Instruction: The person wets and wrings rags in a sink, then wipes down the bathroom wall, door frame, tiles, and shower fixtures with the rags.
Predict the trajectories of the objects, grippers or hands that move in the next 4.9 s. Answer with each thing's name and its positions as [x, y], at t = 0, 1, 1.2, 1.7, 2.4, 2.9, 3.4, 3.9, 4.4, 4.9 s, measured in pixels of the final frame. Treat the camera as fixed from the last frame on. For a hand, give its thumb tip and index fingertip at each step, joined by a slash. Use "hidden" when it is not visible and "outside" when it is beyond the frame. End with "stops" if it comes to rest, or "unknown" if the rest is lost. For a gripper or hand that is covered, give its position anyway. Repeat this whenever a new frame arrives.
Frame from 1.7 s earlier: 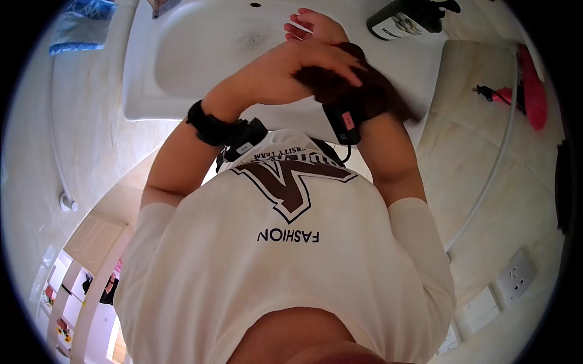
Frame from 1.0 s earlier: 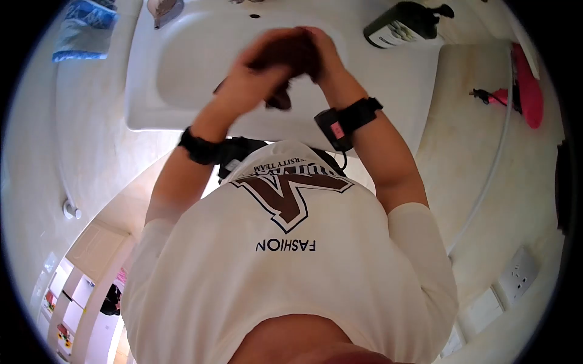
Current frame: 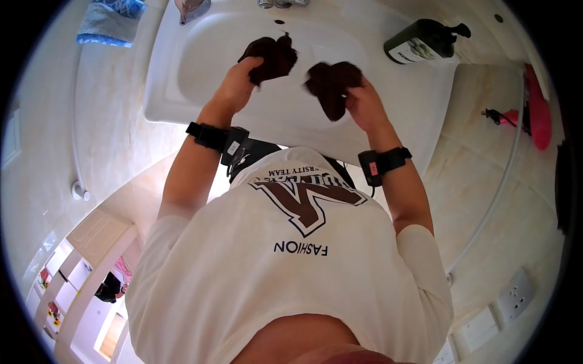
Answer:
dark brown rag: [271, 57] [295, 64] [270, 55] [258, 32] [275, 33] [267, 45] [283, 49] [282, 42] [268, 59] [286, 51]
dark brown rag: [332, 86] [311, 63] [284, 74] [266, 41] [280, 37] [284, 36] [288, 50] [284, 41] [270, 60] [289, 51]
left hand: [258, 72]/[263, 58] [306, 66]/[309, 48] [270, 46]/[274, 39] [262, 26]/[264, 22] [275, 22]/[275, 20] [246, 42]/[245, 41] [282, 50]/[278, 40] [286, 46]/[278, 28] [268, 39]/[263, 28] [282, 56]/[281, 48]
right hand: [345, 86]/[337, 70] [312, 66]/[329, 33] [314, 35]/[327, 18] outside [300, 49]/[304, 21] [287, 38]/[286, 22] [292, 30]/[276, 33] [283, 30]/[267, 33] [271, 39]/[255, 39] [294, 27]/[277, 31]

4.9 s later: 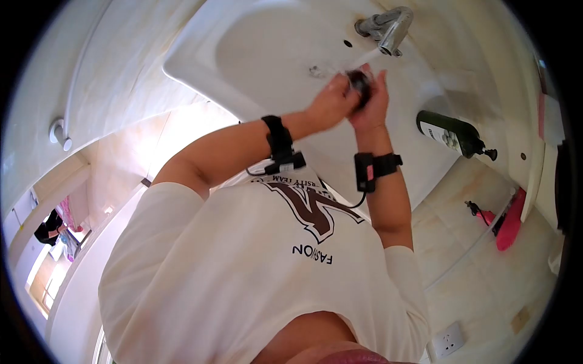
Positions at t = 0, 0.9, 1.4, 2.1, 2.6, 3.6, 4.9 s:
dark brown rag: [358, 88] [337, 87] [326, 86] [345, 91] [333, 75] hidden [363, 134]
dark brown rag: [361, 90] [349, 88] [343, 86] [353, 91] [337, 80] hidden [365, 148]
left hand: [355, 93]/[354, 81] [362, 68]/[355, 80] [320, 60]/[337, 74] [345, 72]/[358, 78] [341, 64]/[344, 67] [372, 97]/[369, 89] [349, 140]/[367, 121]
right hand: [378, 73]/[360, 64] [361, 74]/[344, 76] [367, 76]/[350, 81] [378, 81]/[368, 80] [395, 70]/[386, 63] [368, 87]/[357, 81] [363, 150]/[361, 133]

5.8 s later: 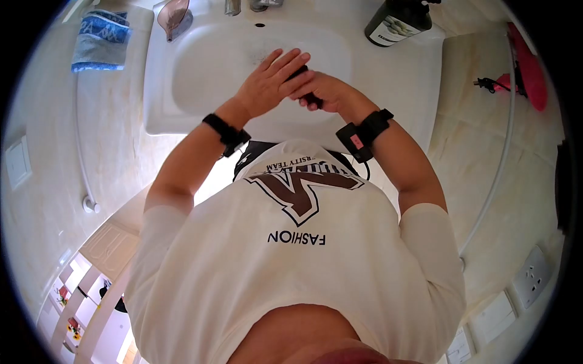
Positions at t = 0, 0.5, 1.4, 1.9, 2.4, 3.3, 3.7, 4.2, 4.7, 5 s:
dark brown rag: [301, 77] [288, 79] [289, 90] [286, 84] [265, 90] [278, 78] [312, 96] [315, 157] [315, 210] [346, 262]
dark brown rag: [310, 96] [289, 81] [291, 91] [286, 86] [266, 91] [290, 87] [316, 107] [352, 166] [323, 214] [361, 279]
left hand: [289, 84]/[309, 69] [284, 87]/[282, 82] [286, 88]/[292, 81] [282, 85]/[281, 81] [268, 101]/[270, 93] [276, 90]/[280, 74] [307, 104]/[314, 86] [241, 114]/[249, 112] [293, 223]/[305, 215] [342, 266]/[332, 259]
right hand: [290, 93]/[293, 92] [294, 83]/[295, 77] [286, 104]/[295, 106] [294, 88]/[295, 82] [279, 96]/[276, 87] [344, 81]/[333, 81] [323, 106]/[319, 86] [362, 177]/[358, 165] [329, 227]/[331, 213] [358, 288]/[366, 280]

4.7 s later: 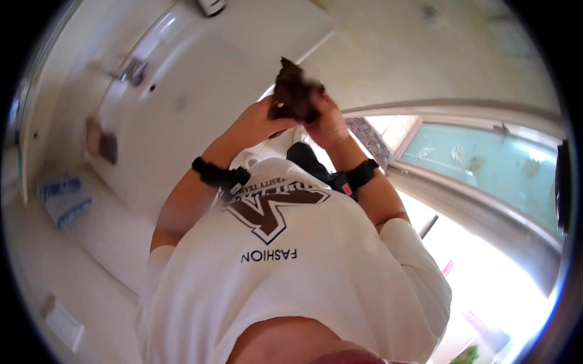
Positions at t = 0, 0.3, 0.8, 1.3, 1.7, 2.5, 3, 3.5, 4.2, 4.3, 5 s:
dark brown rag: [291, 96] [367, 102] [437, 114] [465, 128] [471, 124] [463, 114] [451, 98] [454, 84] [461, 87] [456, 86] [444, 100]
dark brown rag: [299, 91] [397, 103] [456, 135] [457, 167] [458, 151] [466, 118] [457, 118] [441, 129] [459, 120] [459, 120] [468, 96]
left hand: [293, 122]/[296, 113] [368, 105]/[358, 115] [438, 111]/[437, 109] [472, 119]/[468, 120] [474, 118]/[473, 118] [462, 69]/[460, 69] [455, 81]/[450, 79] [466, 72]/[465, 78] [461, 70]/[463, 60] [455, 76]/[461, 63] [458, 96]/[453, 101]
right hand: [313, 90]/[302, 84] [408, 114]/[403, 103] [463, 141]/[458, 130] [466, 177]/[463, 165] [461, 141]/[459, 137] [474, 114]/[470, 107] [459, 110]/[459, 113] [445, 107]/[442, 99] [470, 106]/[473, 102] [468, 107]/[473, 103] [467, 89]/[472, 78]

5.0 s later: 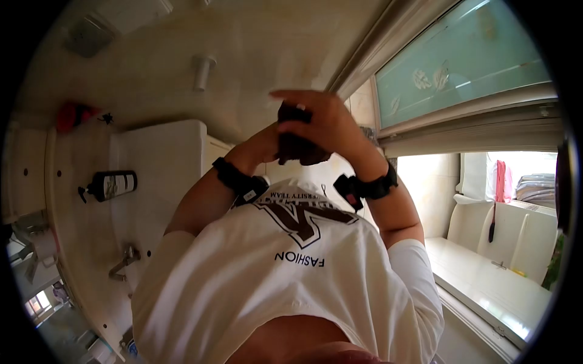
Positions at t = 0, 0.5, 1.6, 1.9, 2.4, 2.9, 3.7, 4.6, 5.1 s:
dark brown rag: [293, 144] [265, 126] [255, 123] [267, 134] [274, 127] [254, 122] [264, 144] [257, 123] [325, 141]
dark brown rag: [301, 123] [332, 126] [339, 119] [320, 105] [306, 112] [307, 98] [303, 113] [314, 110] [386, 113]
left hand: [305, 119]/[314, 119] [295, 131]/[298, 112] [250, 102]/[276, 95] [274, 112]/[291, 121] [275, 114]/[285, 113] [254, 110]/[259, 102] [267, 145]/[282, 120] [264, 120]/[267, 106] [329, 145]/[346, 120]
right hand: [292, 116]/[286, 93] [355, 82]/[341, 88] [359, 110]/[349, 99] [336, 111]/[334, 92] [321, 111]/[312, 113] [344, 98]/[338, 88] [328, 111]/[322, 100] [327, 126]/[340, 97] [404, 111]/[415, 106]

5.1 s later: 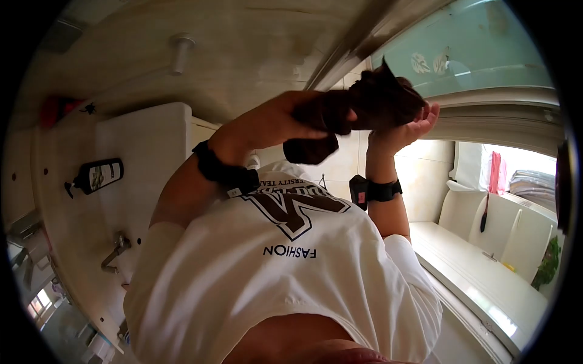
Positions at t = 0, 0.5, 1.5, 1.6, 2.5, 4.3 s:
dark brown rag: [316, 127] [223, 118] [144, 87] [156, 90] [76, 104] [145, 52]
dark brown rag: [384, 98] [409, 90] outside outside outside outside
left hand: [321, 133]/[340, 104] [214, 123]/[233, 95] [141, 90]/[128, 81] [150, 95]/[138, 80] [61, 116]/[64, 106] [163, 48]/[138, 36]
right hand: [405, 98]/[417, 94] [424, 86]/[411, 50] unknown

